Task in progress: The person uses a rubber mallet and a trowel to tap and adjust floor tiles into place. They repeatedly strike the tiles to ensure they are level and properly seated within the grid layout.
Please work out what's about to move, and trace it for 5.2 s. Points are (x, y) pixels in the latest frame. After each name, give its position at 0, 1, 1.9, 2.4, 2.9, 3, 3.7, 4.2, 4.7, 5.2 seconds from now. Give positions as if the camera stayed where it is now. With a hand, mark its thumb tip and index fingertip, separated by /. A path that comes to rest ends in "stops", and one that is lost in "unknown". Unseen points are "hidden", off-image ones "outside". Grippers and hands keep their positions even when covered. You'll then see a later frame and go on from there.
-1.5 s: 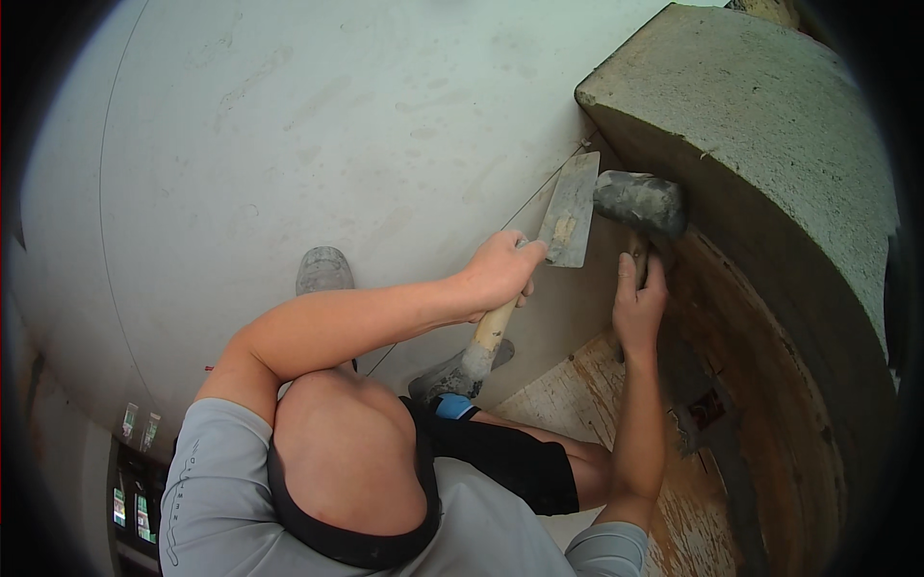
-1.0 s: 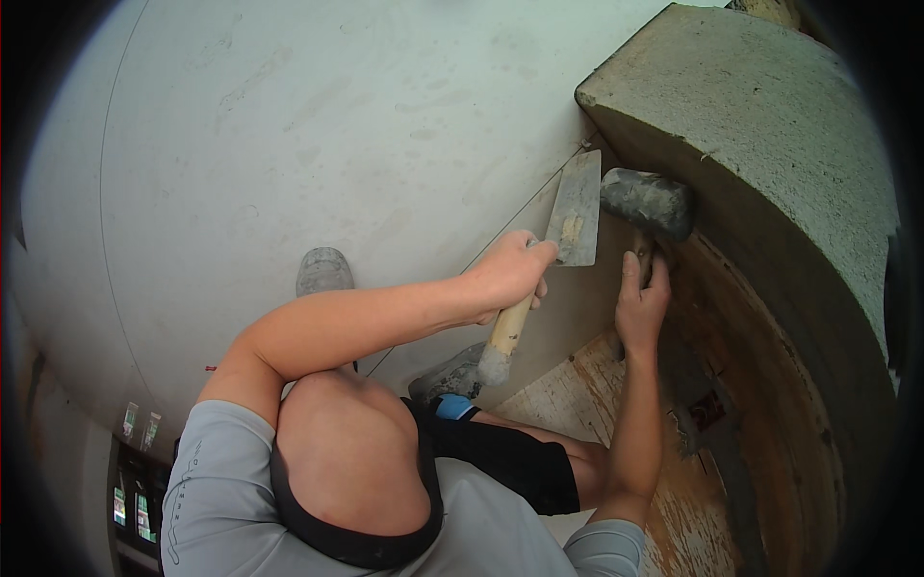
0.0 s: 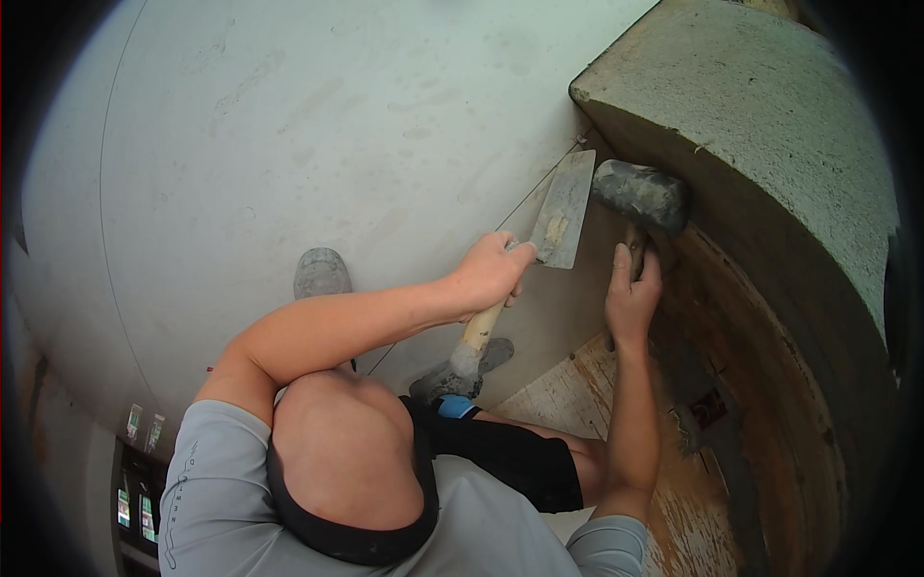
steel trowel with wooden handle: (547, 242) (543, 243) (549, 240) (553, 237) (549, 239) (545, 240) (541, 243) (501, 271) (406, 160) (411, 155)
black rubber mallet with wooden handle: (640, 203) (635, 206) (638, 204) (638, 200) (635, 201) (637, 203) (643, 207) (629, 201) (610, 202) (587, 201)
left hand: (534, 247)/(523, 259) (528, 246)/(519, 259) (540, 242)/(529, 254) (544, 240)/(533, 253) (535, 244)/(525, 259) (532, 245)/(522, 259) (531, 247)/(519, 260) (477, 285)/(460, 287) (377, 207)/(355, 202) (387, 203)/(366, 204)
right hand: (620, 248)/(630, 234) (620, 250)/(628, 241) (626, 252)/(636, 241) (625, 248)/(634, 235) (622, 248)/(632, 236) (621, 248)/(632, 236) (625, 252)/(635, 241) (607, 239)/(610, 232) (579, 221)/(570, 227) (569, 227)/(559, 233)

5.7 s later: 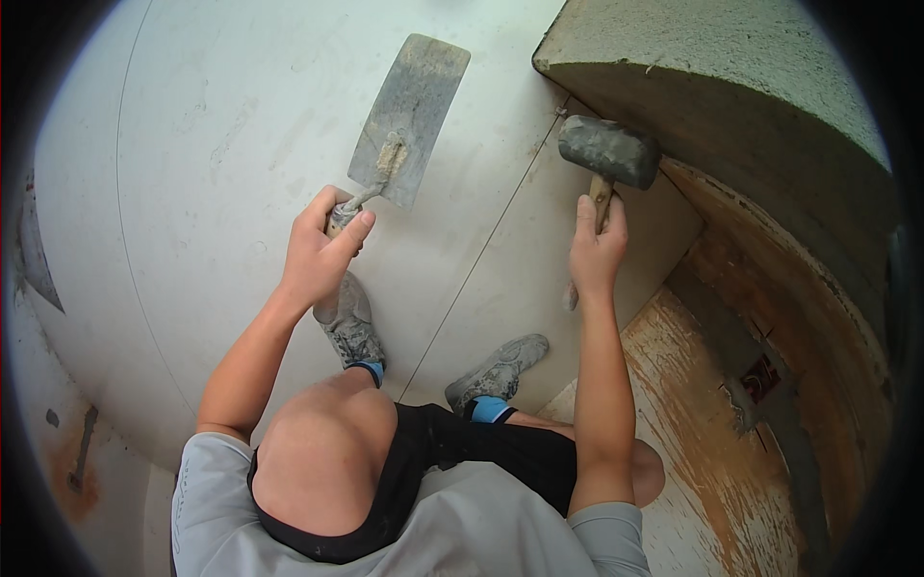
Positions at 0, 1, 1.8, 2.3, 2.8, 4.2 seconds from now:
steel trowel with wooden handle: (387, 164) (401, 187) (402, 192) (405, 195) (512, 231) (521, 225)
black rubber mallet with wooden handle: (608, 160) (542, 214) (577, 190) (599, 162) (611, 243) (633, 184)
left hand: (371, 215)/(357, 221) (385, 237)/(367, 237) (387, 244)/(371, 244) (389, 243)/(373, 245) (490, 245)/(480, 258) (497, 233)/(493, 249)
right hand: (585, 197)/(591, 191) (588, 221)/(582, 196) (596, 215)/(602, 187) (593, 201)/(603, 185) (608, 276)/(617, 257) (615, 222)/(626, 199)

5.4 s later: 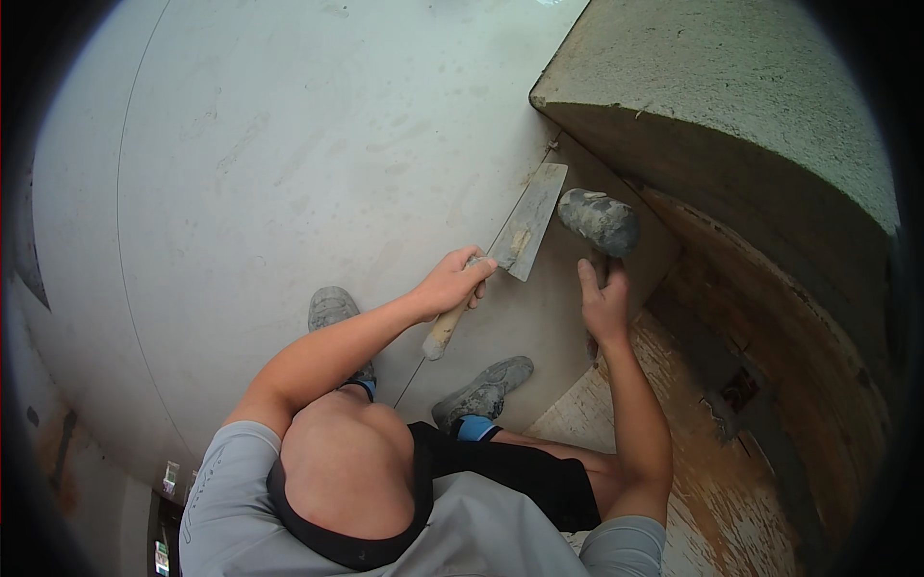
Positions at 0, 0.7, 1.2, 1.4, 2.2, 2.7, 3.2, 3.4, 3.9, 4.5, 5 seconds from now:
steel trowel with wooden handle: (513, 250) (507, 251) (509, 251) (507, 253) (529, 261) (531, 274) (546, 215) (527, 262) (551, 225) (588, 277) (389, 232)
black rubber mallet with wooden handle: (598, 228) (600, 230) (598, 228) (592, 227) (580, 266) stops
left hand: (494, 262)/(487, 275) (491, 263)/(480, 273) (492, 260)/(481, 273) (490, 266)/(478, 276) (529, 315)/(523, 297) (521, 251)/(513, 235) (530, 184)/(523, 181) (516, 149)/(510, 149) (513, 200)/(509, 178) (490, 246)/(497, 222) (440, 292)/(450, 288)
right hand: (584, 263)/(595, 240) (584, 263)/(596, 241) (581, 262)/(594, 240) (578, 262)/(578, 263) (491, 334)/(496, 305) (525, 340)/(543, 306) (530, 288)/(549, 259) (515, 328)/(535, 297) (545, 294)/(562, 266) (580, 361)/(603, 322) (428, 340)/(432, 304)

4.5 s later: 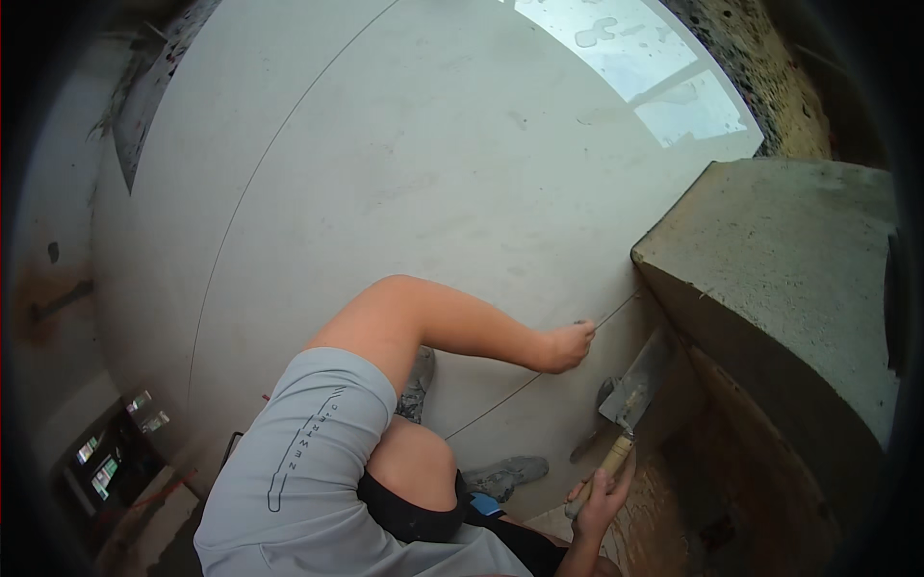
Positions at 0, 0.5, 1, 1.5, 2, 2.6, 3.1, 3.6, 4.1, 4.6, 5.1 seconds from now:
steel trowel with wooden handle: (630, 408) (500, 322) (290, 301) (317, 346) outside (407, 574) (400, 539) (334, 478) (331, 522) (314, 497) (317, 494)
black rubber mallet with wooden handle: (605, 402) (605, 402) (643, 380) (613, 366) outside (196, 550) (213, 390) (231, 365) (338, 454) (198, 315) (257, 375)
left hand: (559, 361)/(572, 344) (521, 382)/(525, 382) (329, 350)/(325, 338) (334, 403)/(330, 391) outside outside (403, 553)/(412, 556) (340, 481)/(345, 480) (332, 516)/(340, 513) (319, 493)/(326, 489) (322, 491)/(329, 489)
right hand: (601, 471)/(628, 447) (494, 415)/(510, 389) (623, 391)/(631, 388) (599, 408)/(598, 379) outside outside (211, 395)/(213, 381) (234, 368)/(232, 358) (326, 452)/(324, 442) (194, 316)/(191, 300) (250, 372)/(251, 369)

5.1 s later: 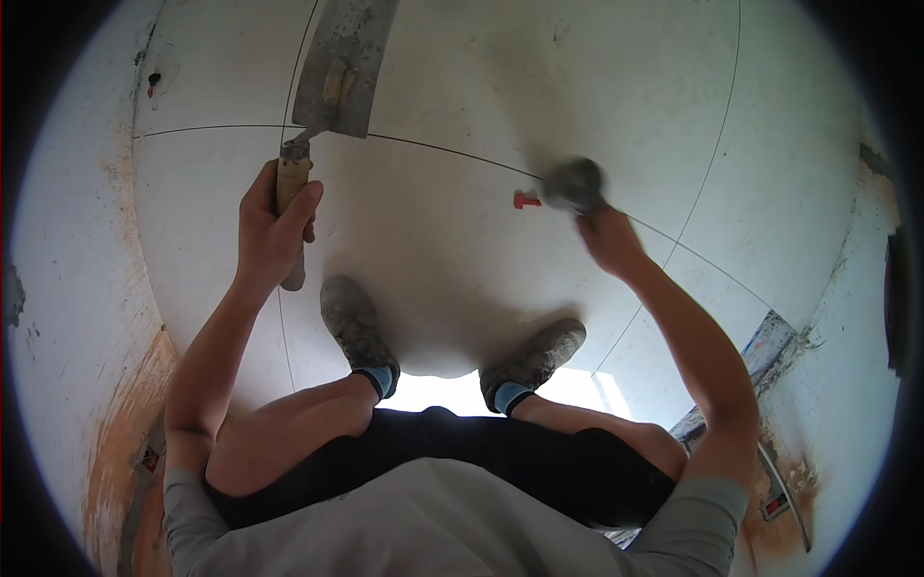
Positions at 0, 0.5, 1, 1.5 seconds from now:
steel trowel with wooden handle: (329, 104) (271, 81) (316, 92) (314, 85)
black rubber mallet with wooden handle: (575, 189) (475, 176) (664, 260) (359, 163)
left hand: (317, 180)/(314, 175) (263, 155)/(267, 140) (302, 169)/(302, 157) (294, 169)/(295, 152)
right hand: (579, 220)/(583, 208) (517, 194)/(515, 183) (661, 286)/(672, 276) (416, 177)/(413, 168)

